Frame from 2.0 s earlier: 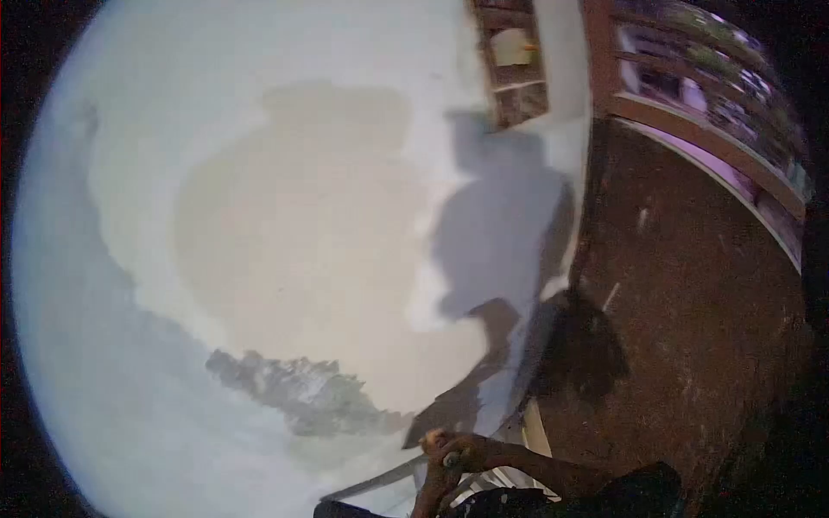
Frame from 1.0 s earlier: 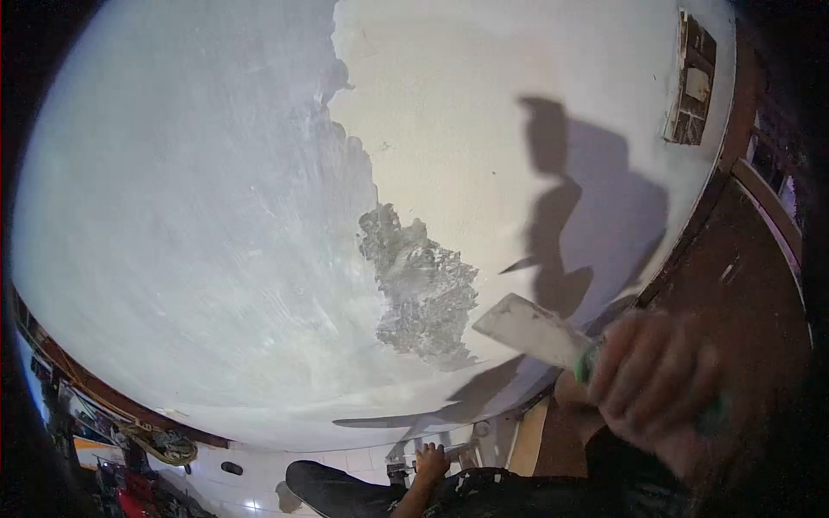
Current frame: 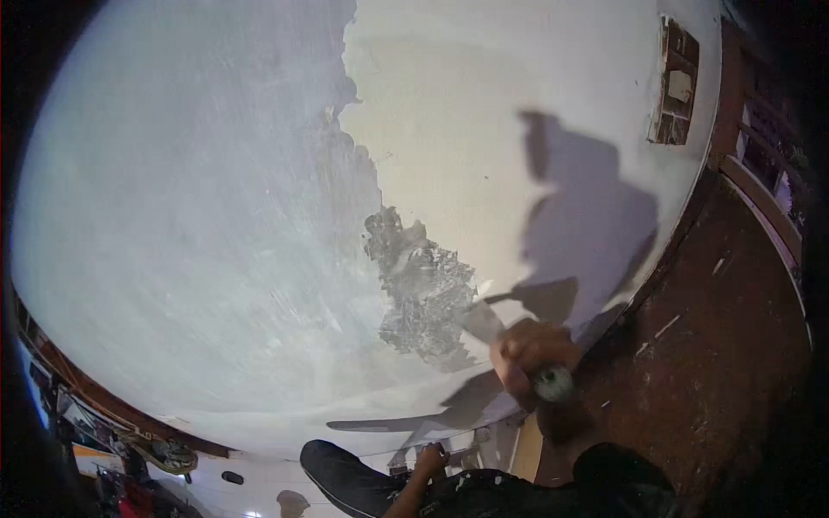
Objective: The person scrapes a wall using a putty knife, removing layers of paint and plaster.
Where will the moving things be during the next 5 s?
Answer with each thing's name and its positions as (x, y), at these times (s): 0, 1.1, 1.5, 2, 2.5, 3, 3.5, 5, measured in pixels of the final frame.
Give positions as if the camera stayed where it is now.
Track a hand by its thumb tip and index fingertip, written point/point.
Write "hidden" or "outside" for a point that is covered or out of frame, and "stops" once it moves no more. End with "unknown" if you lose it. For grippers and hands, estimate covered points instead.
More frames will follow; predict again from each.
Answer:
putty knife with green handle: (510, 346) (509, 348) (499, 330) (512, 360) (521, 381) (506, 369) (495, 342) (477, 353)
right hand: (516, 386)/(536, 394) (510, 376)/(537, 388) (558, 413)/(538, 408) (520, 393)/(538, 391) (528, 412)/(543, 412) (513, 380)/(499, 378) (484, 373)/(490, 377) (524, 393)/(502, 409)

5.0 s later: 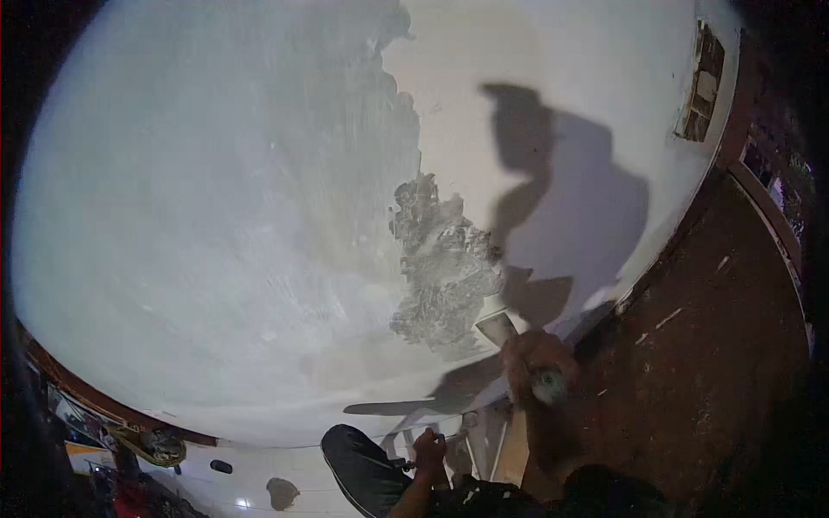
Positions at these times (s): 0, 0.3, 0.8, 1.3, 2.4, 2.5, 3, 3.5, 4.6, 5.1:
putty knife with green handle: (518, 350) (522, 351) (508, 408) (473, 382) (482, 385) (475, 413) (479, 376) (481, 407) (488, 410) (472, 385)
right hand: (571, 393)/(546, 411) (547, 394)/(529, 397) (518, 388)/(529, 394) (459, 439)/(462, 421) (465, 426)/(470, 411) (460, 458)/(467, 444) (459, 446)/(459, 431) (468, 465)/(468, 452) (472, 452)/(468, 444) (462, 432)/(465, 421)

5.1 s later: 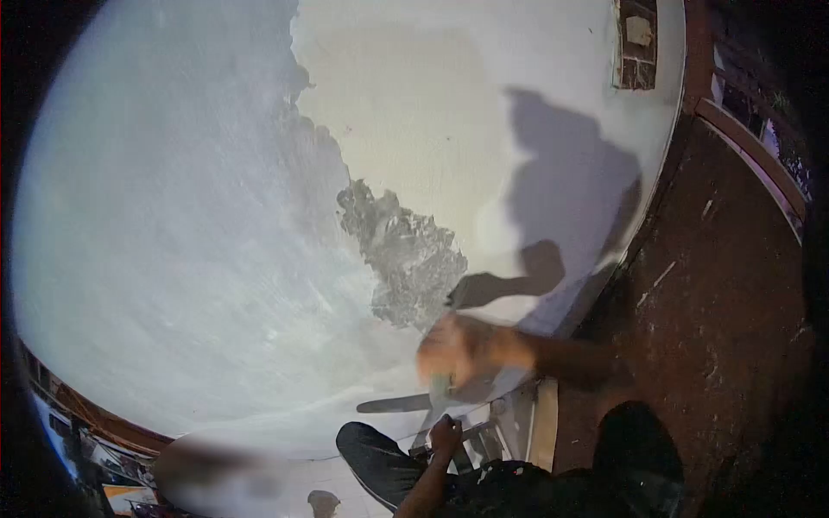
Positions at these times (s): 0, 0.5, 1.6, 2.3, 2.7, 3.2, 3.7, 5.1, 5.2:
putty knife with green handle: (443, 356) hidden hidden hidden hidden hidden hidden (439, 386) (429, 402)
left hand: (460, 421)/(452, 424) (455, 516)/(454, 502) outside outside outside outside outside (388, 401)/(390, 405) (399, 399)/(401, 400)
right hand: (441, 400)/(439, 388) (515, 418)/(515, 410) (507, 401)/(506, 398) (511, 408)/(508, 403) (513, 411)/(508, 406) (513, 414)/(508, 408) (513, 416)/(506, 409) (435, 423)/(429, 412) (427, 422)/(422, 414)

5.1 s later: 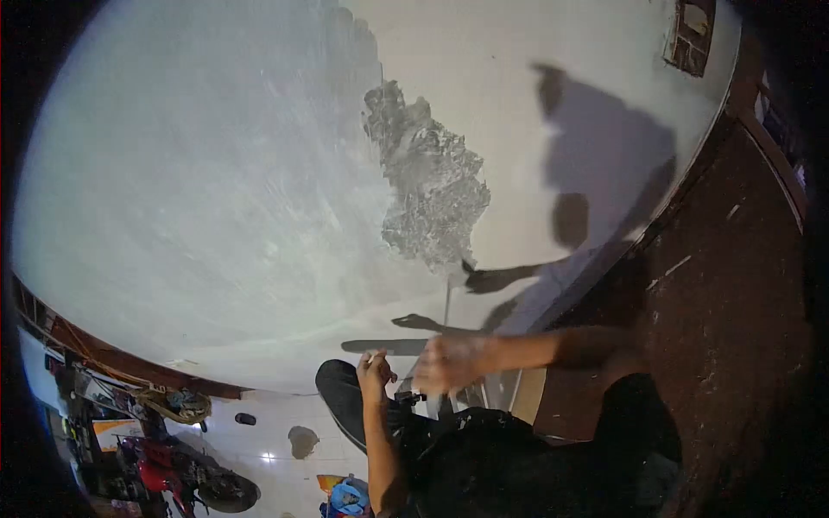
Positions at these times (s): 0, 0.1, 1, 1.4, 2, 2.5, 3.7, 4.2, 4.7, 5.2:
putty knife with green handle: (444, 343) (430, 361) (451, 323) (451, 326) (463, 298) (439, 336) (461, 302) (447, 324) (520, 239) (537, 172)
left hand: (382, 352)/(383, 356) (394, 350)/(396, 352) (442, 390)/(431, 381) stops
right hand: (433, 387)/(428, 373) (424, 384)/(419, 375) (440, 367)/(439, 356) (432, 371)/(435, 363) (439, 346)/(438, 338) (438, 363)/(442, 352) (443, 360)/(445, 346) (444, 346)/(439, 338) (481, 235)/(504, 242) (539, 161)/(557, 165)

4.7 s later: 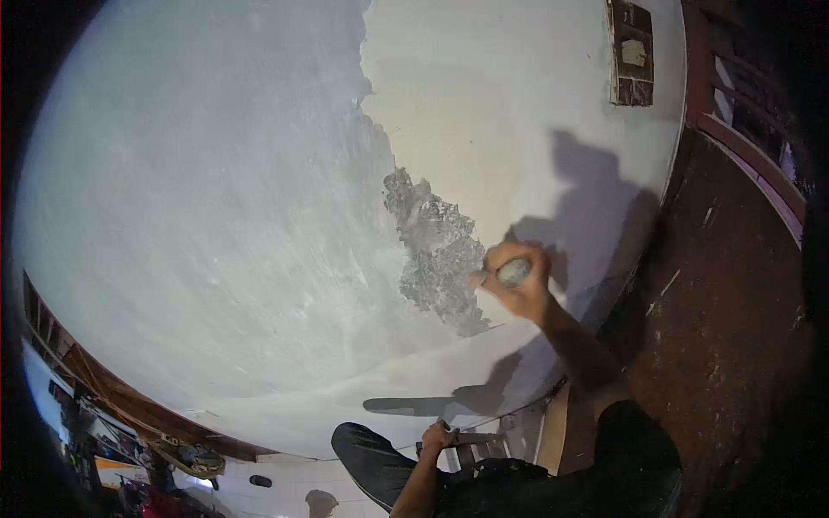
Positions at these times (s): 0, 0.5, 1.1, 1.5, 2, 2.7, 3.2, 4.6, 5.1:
putty knife with green handle: (499, 275) (500, 225) (513, 246) (502, 247) (518, 266) (506, 272) (506, 259) (452, 238) (499, 245)
right hand: (471, 275)/(488, 278) (500, 217)/(513, 218) (520, 228)/(536, 248) (501, 237)/(513, 247) (526, 270)/(533, 277) (512, 273)/(517, 279) (538, 294)/(532, 292) (476, 280)/(485, 288) (526, 273)/(527, 277)

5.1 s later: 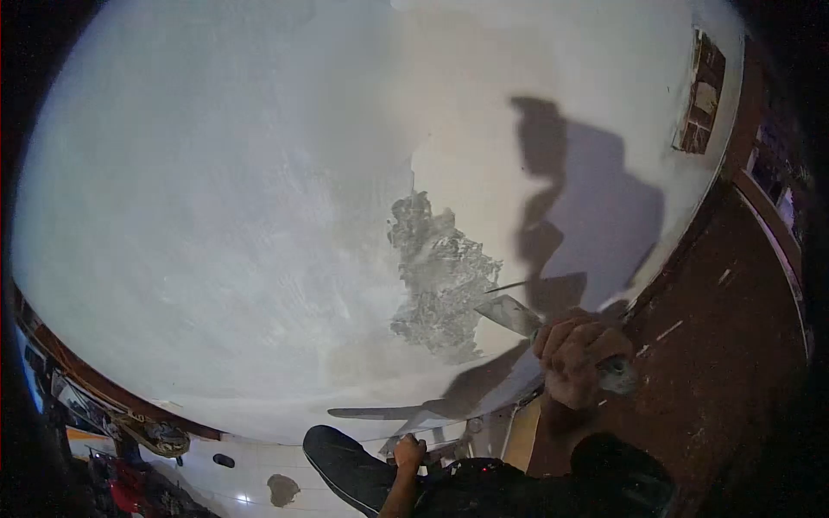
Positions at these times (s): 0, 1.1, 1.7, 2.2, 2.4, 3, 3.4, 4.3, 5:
putty knife with green handle: (547, 332) (530, 313) (578, 337) (556, 324) (592, 354) (532, 313) (555, 329) (569, 344) (566, 346)
right hand: (578, 380)/(573, 377) (545, 312)/(551, 316) (586, 342)/(593, 351) (570, 335)/(578, 341) (631, 394)/(632, 388) (532, 319)/(540, 328) (560, 342)/(572, 355) (580, 372)/(587, 375) (579, 369)/(573, 369)

